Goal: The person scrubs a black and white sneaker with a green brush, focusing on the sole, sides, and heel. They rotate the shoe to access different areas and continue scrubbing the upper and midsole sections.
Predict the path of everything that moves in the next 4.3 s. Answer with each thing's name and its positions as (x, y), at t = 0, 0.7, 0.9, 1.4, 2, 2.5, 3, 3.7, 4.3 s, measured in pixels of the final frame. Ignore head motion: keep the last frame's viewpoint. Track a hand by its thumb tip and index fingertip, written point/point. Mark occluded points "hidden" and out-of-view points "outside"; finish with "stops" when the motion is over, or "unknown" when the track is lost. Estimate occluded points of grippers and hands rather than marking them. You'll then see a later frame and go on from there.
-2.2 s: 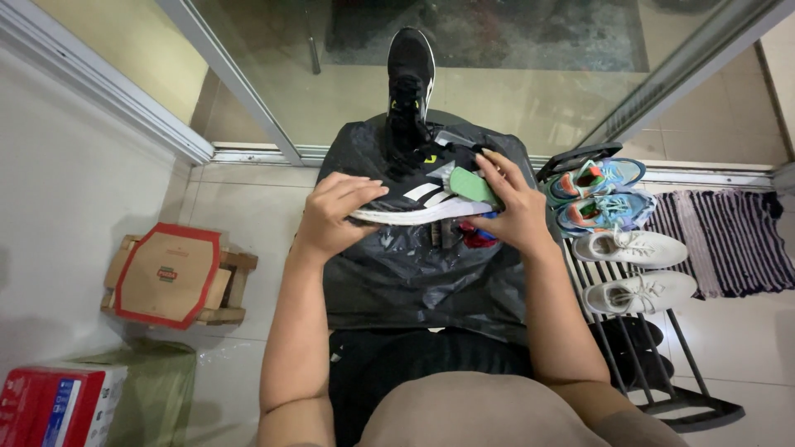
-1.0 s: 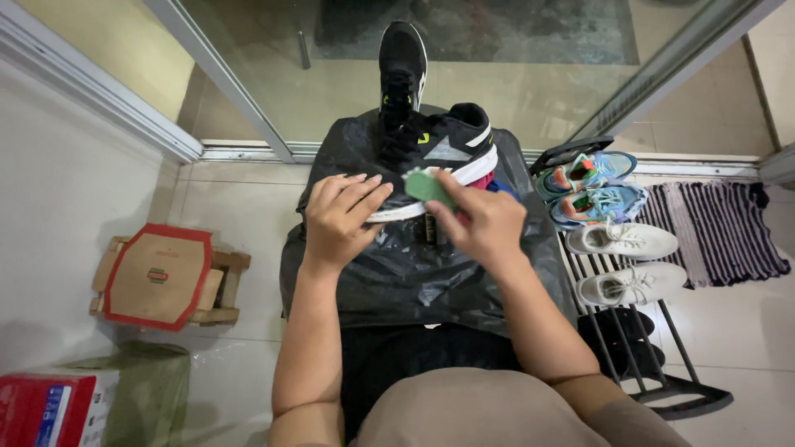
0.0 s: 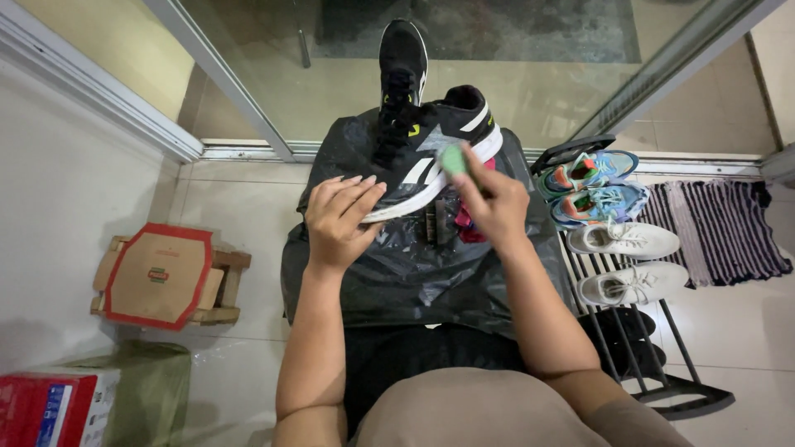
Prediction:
black and white sneaker: (420, 156) (389, 155) (375, 157) (367, 157) (390, 155) (376, 159) (386, 155) (390, 156) (393, 156)
green scrub brush: (460, 169) (459, 162) (459, 160) (459, 158) (461, 169) (455, 160) (440, 194) (442, 168) (447, 166)
left hand: (393, 204)/(384, 185) (356, 208)/(344, 191) (345, 211)/(330, 194) (340, 210)/(327, 195) (359, 209)/(349, 194) (349, 216)/(333, 200) (359, 207)/(350, 194) (364, 210)/(354, 198) (369, 211)/(358, 197)
right hand: (459, 181)/(464, 148) (456, 162)/(460, 145) (455, 161)/(456, 147) (453, 162)/(455, 155) (458, 172)/(459, 156) (460, 177)/(457, 151) (444, 205)/(444, 179) (452, 182)/(452, 162) (456, 179)/(456, 161)

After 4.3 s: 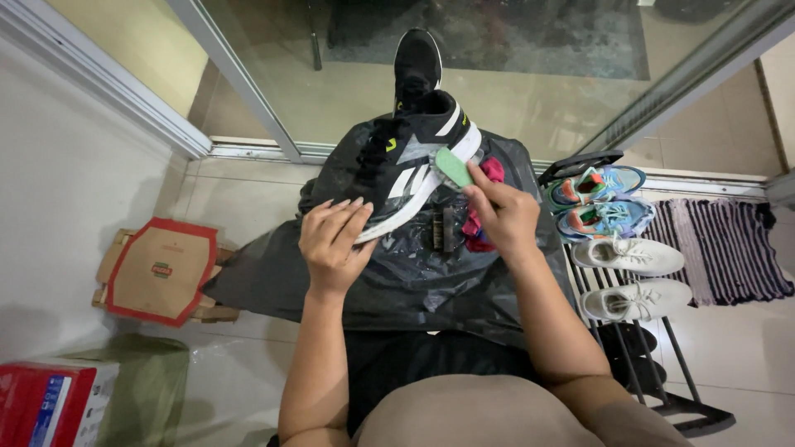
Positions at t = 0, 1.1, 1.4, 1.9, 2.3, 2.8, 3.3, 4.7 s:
black and white sneaker: (409, 165) (434, 165) (438, 166) (441, 162) (437, 161) (433, 161) (431, 160) (421, 159)
green scrub brush: (460, 176) (458, 184) (467, 182) (443, 209) (473, 184) (463, 202) (433, 231) (466, 185)
left hand: (382, 218)/(373, 204) (407, 216)/(400, 202) (408, 215)/(402, 202) (413, 211)/(406, 198) (407, 215)/(399, 201) (404, 218)/(396, 202) (397, 217)/(397, 202) (397, 219)/(389, 207)
right hand: (468, 190)/(469, 173) (463, 200)/(465, 178) (474, 199)/(473, 173) (453, 224)/(454, 196) (479, 200)/(482, 173) (461, 218)/(471, 185) (435, 242)/(439, 215) (466, 193)/(477, 168)

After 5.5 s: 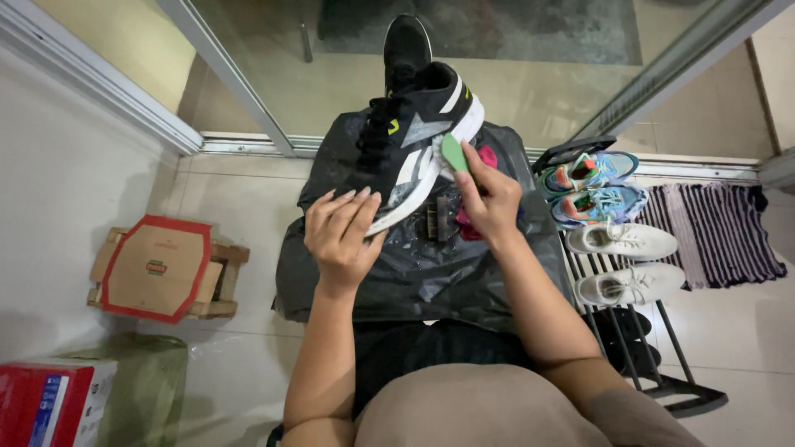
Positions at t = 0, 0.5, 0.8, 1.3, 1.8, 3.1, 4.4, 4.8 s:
green scrub brush: (458, 163) (445, 183) (445, 174) (441, 184) (450, 174) (454, 167) (458, 163) (445, 179)
right hand: (461, 178)/(463, 149) (449, 194)/(449, 166) (448, 184)/(449, 159) (443, 196)/(439, 168) (451, 185)/(448, 158) (451, 182)/(454, 152) (453, 179)/(454, 150) (440, 196)/(440, 162)

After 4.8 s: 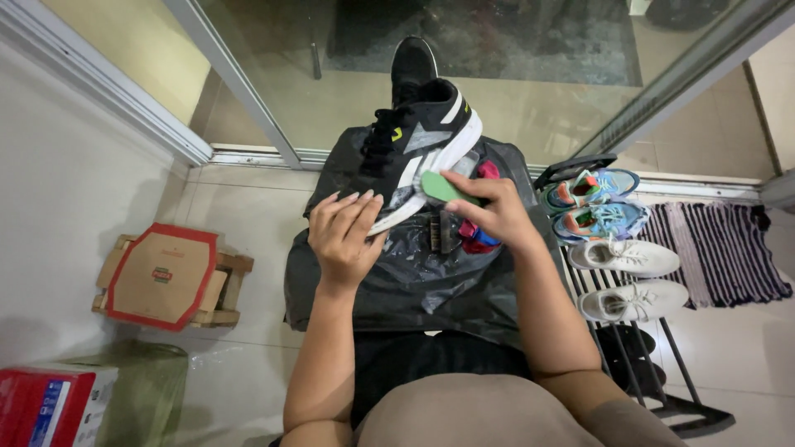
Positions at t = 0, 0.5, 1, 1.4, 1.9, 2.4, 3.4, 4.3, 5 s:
green scrub brush: (448, 191) (469, 163) (467, 172) (487, 158) (491, 154) (453, 191) (444, 199) (470, 159) (490, 139)
right hand: (443, 207)/(444, 174) (467, 179)/(474, 150) (464, 184)/(471, 157) (483, 172)/(492, 147) (485, 171)/(497, 143) (445, 205)/(454, 174) (440, 212)/(441, 185) (467, 173)/(472, 143) (489, 156)/(497, 127)

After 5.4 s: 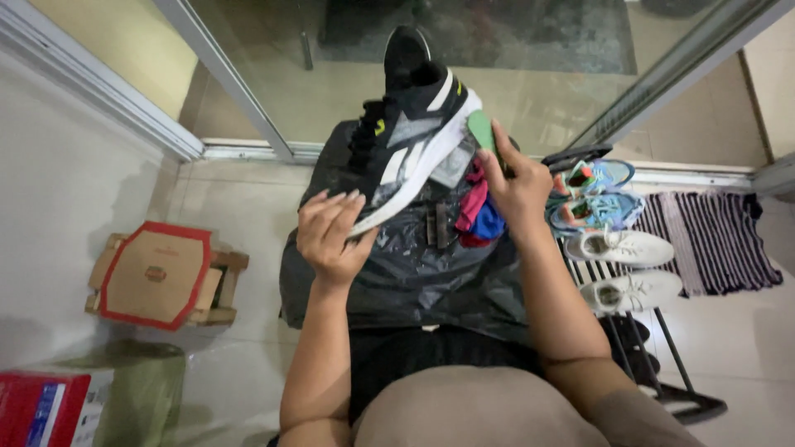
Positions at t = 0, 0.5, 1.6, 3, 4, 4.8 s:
black and white sneaker: (401, 148) (406, 147) (399, 157) (391, 168) (420, 168) (440, 180)
green scrub brush: (488, 139) (428, 202) (447, 181) (472, 157) (540, 135) (535, 225)
left hand: (383, 212)/(364, 198) (388, 209)/(364, 196) (379, 216)/(355, 201) (371, 222)/(354, 206) (377, 216)/(360, 198) (433, 219)/(416, 167)
right hand: (483, 157)/(492, 127) (421, 219)/(426, 187) (447, 195)/(455, 167) (469, 171)/(472, 146) (488, 162)/(504, 146) (445, 212)/(504, 218)

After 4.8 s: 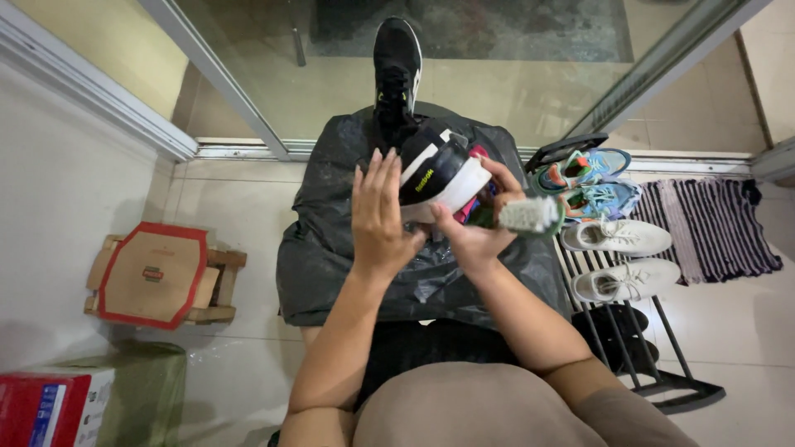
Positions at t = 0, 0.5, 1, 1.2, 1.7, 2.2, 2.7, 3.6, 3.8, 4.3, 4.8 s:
black and white sneaker: (425, 171) (379, 160) (356, 156) (339, 165) (341, 166) (346, 171) (347, 161) (350, 158) (351, 157) (346, 161) (355, 165)
green scrub brush: (522, 215) (513, 165) (442, 201) (458, 177) (420, 206) (449, 184) (456, 180) (460, 177) (442, 195) (442, 190) (438, 201)
left hand: (420, 212)/(399, 159) (403, 181)/(394, 152) (371, 166)/(388, 144) (364, 168)/(385, 145) (365, 174)/(389, 144) (372, 181)/(384, 149) (366, 183)/(383, 155) (363, 183)/(387, 154) (362, 184)/(386, 150) (375, 181)/(388, 148) (379, 187)/(384, 148)
right hand: (431, 204)/(490, 209) (515, 182)/(488, 195) (434, 213)/(443, 180) (450, 187)/(463, 160) (419, 213)/(429, 190) (443, 194)/(455, 164) (454, 195)/(456, 164) (457, 194)/(460, 162) (440, 211)/(445, 180) (441, 201)/(452, 173) (435, 211)/(443, 184)

